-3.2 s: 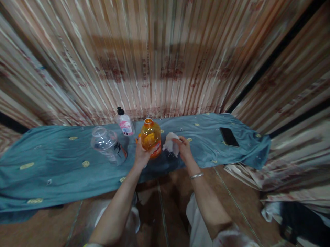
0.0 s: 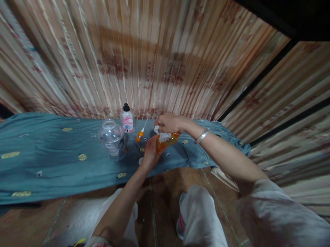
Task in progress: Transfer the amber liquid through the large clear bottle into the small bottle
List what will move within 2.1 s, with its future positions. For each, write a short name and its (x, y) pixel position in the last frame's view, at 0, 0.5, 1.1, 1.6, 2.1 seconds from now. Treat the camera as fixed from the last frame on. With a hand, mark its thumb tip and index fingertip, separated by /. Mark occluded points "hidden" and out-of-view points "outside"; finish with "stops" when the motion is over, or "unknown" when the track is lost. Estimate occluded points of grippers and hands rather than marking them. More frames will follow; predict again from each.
amber plastic bottle: (167, 141) (165, 139) (155, 134) (153, 134) (148, 131)
crumpled white tissue: (162, 134) (167, 145) (171, 155) (165, 154) (169, 152)
left hand: (164, 148)/(158, 136) (168, 150)/(160, 137) (160, 145)/(150, 133) (159, 143)/(148, 132) (154, 141)/(144, 131)

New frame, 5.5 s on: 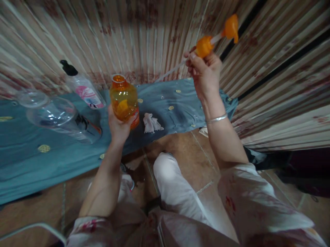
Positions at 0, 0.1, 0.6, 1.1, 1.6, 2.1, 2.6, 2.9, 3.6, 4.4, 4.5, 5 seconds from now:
orange pump head with tube: (205, 47) (211, 36) outside outside (104, 57) (96, 62) (96, 67) (104, 70) (98, 68) (100, 69) (97, 68) (94, 67)
right hand: (189, 54)/(189, 53) (196, 44)/(196, 45) (204, 4)/(196, 16) (152, 29)/(154, 38) (119, 85)/(124, 79) (119, 87)/(121, 80) (120, 89)/(124, 86) (119, 90)/(127, 86) (119, 89)/(122, 80) (118, 91)/(125, 81) (119, 90)/(121, 78) (119, 88)/(121, 79)

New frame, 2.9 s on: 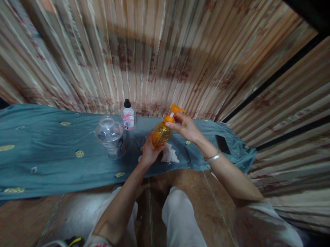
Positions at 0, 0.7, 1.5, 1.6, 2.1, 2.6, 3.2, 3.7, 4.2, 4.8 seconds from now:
right hand: (163, 125)/(166, 121) (164, 125)/(164, 117) (162, 126)/(165, 118) (164, 125)/(164, 116) (165, 124)/(164, 117) (160, 125)/(164, 118) (165, 122)/(163, 116) (160, 121)/(166, 117) (166, 123)/(163, 117) (164, 123)/(163, 115)

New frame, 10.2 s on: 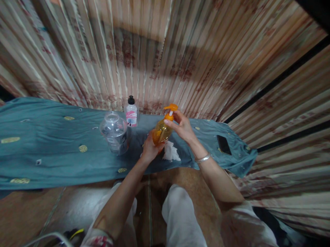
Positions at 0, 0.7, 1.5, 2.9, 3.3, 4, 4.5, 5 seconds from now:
amber plastic bottle: (162, 132) (162, 133) (162, 132) (177, 120) (183, 114) stops
orange pump head with tube: hidden (169, 117) (169, 116) (188, 103) (194, 99) (193, 100) (195, 100) (197, 102)
left hand: (165, 143)/(158, 131) (165, 143)/(158, 131) (165, 143)/(158, 131) (173, 136)/(166, 123) (178, 135)/(173, 125) (177, 131)/(172, 122) (176, 132)/(171, 123) (174, 132)/(170, 124)

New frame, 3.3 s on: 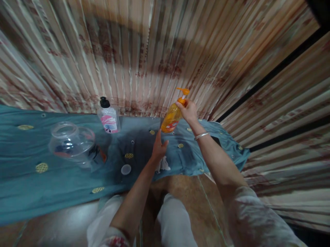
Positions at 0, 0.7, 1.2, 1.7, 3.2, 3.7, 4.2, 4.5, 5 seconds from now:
amber plastic bottle: (172, 117) (172, 115) (174, 115) (175, 116) hidden (177, 123) stops
orange pump head with tube: (182, 100) (182, 100) (184, 100) (186, 103) hidden (188, 106) (188, 108) stops
left hand: (167, 141)/(161, 129) (166, 136)/(161, 125) (165, 136)/(160, 126) (162, 137)/(158, 127) (127, 162)/(125, 148) (121, 163)/(118, 148) (123, 165)/(119, 149) (121, 169)/(118, 154) (120, 174)/(117, 157)
right hand: (175, 101)/(178, 102) (176, 102)/(179, 102) (179, 101)/(182, 102) (179, 104)/(186, 101) unknown

